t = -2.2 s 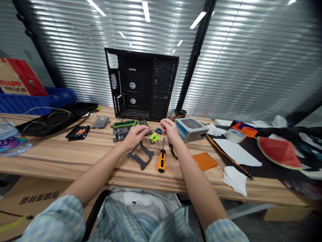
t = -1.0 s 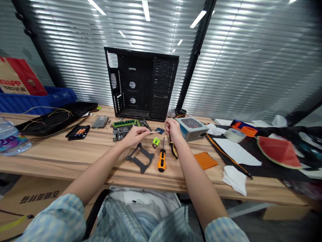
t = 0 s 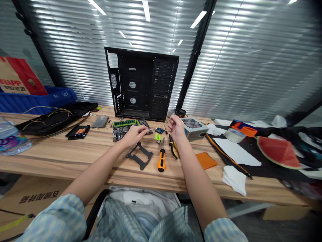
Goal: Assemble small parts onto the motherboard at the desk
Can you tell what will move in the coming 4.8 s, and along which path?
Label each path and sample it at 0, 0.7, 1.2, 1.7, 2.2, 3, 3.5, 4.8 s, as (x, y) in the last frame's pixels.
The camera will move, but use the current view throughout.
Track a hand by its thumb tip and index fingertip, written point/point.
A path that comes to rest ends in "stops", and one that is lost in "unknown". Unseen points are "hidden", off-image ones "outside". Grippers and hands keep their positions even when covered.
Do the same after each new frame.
small part with green tag: (158, 138) (154, 138) (149, 130) (150, 133) (156, 142) (157, 136) (155, 133) (154, 134)
right hand: (171, 116)/(172, 119) (174, 115)/(176, 119) (176, 115)/(177, 118) (178, 115)/(180, 119) (181, 113)/(182, 117) (183, 112)/(183, 114) (181, 112)/(182, 116) (158, 125)/(158, 129)

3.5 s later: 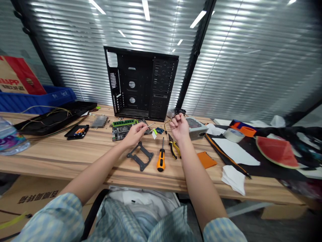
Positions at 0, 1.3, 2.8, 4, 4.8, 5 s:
small part with green tag: (154, 133) (153, 134) (160, 138) (152, 122) hidden hidden
thin white tie: (151, 125) (151, 125) (152, 133) (150, 128) stops
left hand: (149, 127)/(147, 130) (148, 127)/(147, 131) (150, 133)/(148, 137) (146, 128)/(146, 132) unknown
right hand: (181, 112)/(181, 116) (157, 125)/(158, 129) (163, 119)/(170, 119) (158, 109)/(159, 108) (154, 121)/(154, 119) (148, 130)/(148, 126)

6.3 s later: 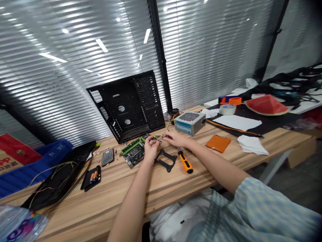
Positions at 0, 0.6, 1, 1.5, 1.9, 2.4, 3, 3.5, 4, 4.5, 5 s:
thin white tie: (160, 138) (161, 138) (160, 137) (160, 138) (160, 137) (161, 136) (167, 129) (168, 127) (171, 123) (181, 117) hidden
left hand: (160, 140)/(154, 137) (162, 140)/(160, 141) (161, 139)/(160, 140) (161, 139)/(160, 139) (162, 140)/(161, 139) (162, 142)/(161, 140) (160, 143)/(162, 141) (160, 144)/(161, 142) (159, 144)/(161, 142) (159, 144)/(161, 142) (156, 140)/(155, 138)
right hand: (163, 139)/(164, 141) (161, 138)/(164, 138) (162, 137)/(164, 141) (162, 137)/(164, 141) (163, 137)/(164, 139) (163, 135)/(165, 137) (167, 130)/(169, 134) (168, 129)/(169, 132) (172, 125)/(172, 127) (180, 117)/(179, 121) (166, 144)/(165, 145)

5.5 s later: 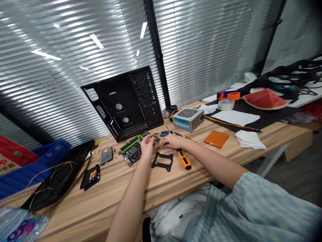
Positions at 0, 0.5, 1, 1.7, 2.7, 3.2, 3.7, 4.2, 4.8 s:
black mounting bracket: (163, 161) (163, 161) (163, 159) (163, 157) (164, 151) (164, 151) (164, 151) (165, 153) (165, 155)
left hand: (155, 137)/(153, 135) (158, 138)/(154, 135) (157, 137)/(153, 134) (156, 136)/(152, 133) (162, 142)/(154, 136) (162, 141)/(152, 136) (162, 143)/(156, 139) (162, 144)/(159, 140) (163, 145)/(163, 139)
right hand: (165, 147)/(162, 148) (162, 147)/(161, 148) (158, 148)/(159, 149) (160, 142)/(159, 144) (161, 131)/(163, 132) (162, 130)/(164, 131) (162, 129)/(164, 130) (162, 126)/(165, 128) (165, 122)/(167, 126)

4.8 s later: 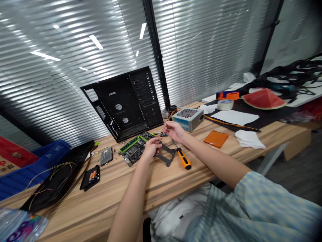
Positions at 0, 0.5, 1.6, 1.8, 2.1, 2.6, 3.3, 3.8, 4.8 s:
black mounting bracket: (165, 155) (167, 158) (164, 162) (166, 161) (170, 157) (171, 156) (169, 157) (169, 156) (171, 155)
left hand: (163, 145)/(163, 139) (167, 149)/(164, 145) (158, 133)/(156, 143) (159, 135)/(155, 143) (158, 135)/(153, 143) (156, 136)/(151, 143) (166, 147)/(162, 142) (166, 149)/(164, 148) (179, 158)/(167, 148)
right hand: (165, 122)/(167, 126) (162, 127)/(166, 129) (157, 139)/(163, 140) (157, 138)/(163, 139) (159, 134)/(164, 136) (164, 127)/(169, 131) (166, 118)/(171, 124) (177, 104)/(179, 112) (165, 115)/(164, 110)

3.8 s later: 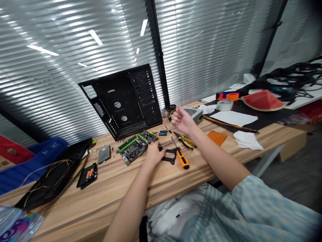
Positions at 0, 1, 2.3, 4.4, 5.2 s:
black mounting bracket: (168, 155) (170, 155) (88, 176) hidden (86, 175)
left hand: (165, 149)/(162, 147) (178, 158)/(166, 148) (103, 157)/(83, 164) (126, 166)/(115, 151) (151, 132)/(153, 138)
right hand: (177, 103)/(179, 112) (164, 114)/(163, 110) (162, 137)/(162, 133) (162, 120)/(162, 122) (157, 119)/(158, 121)

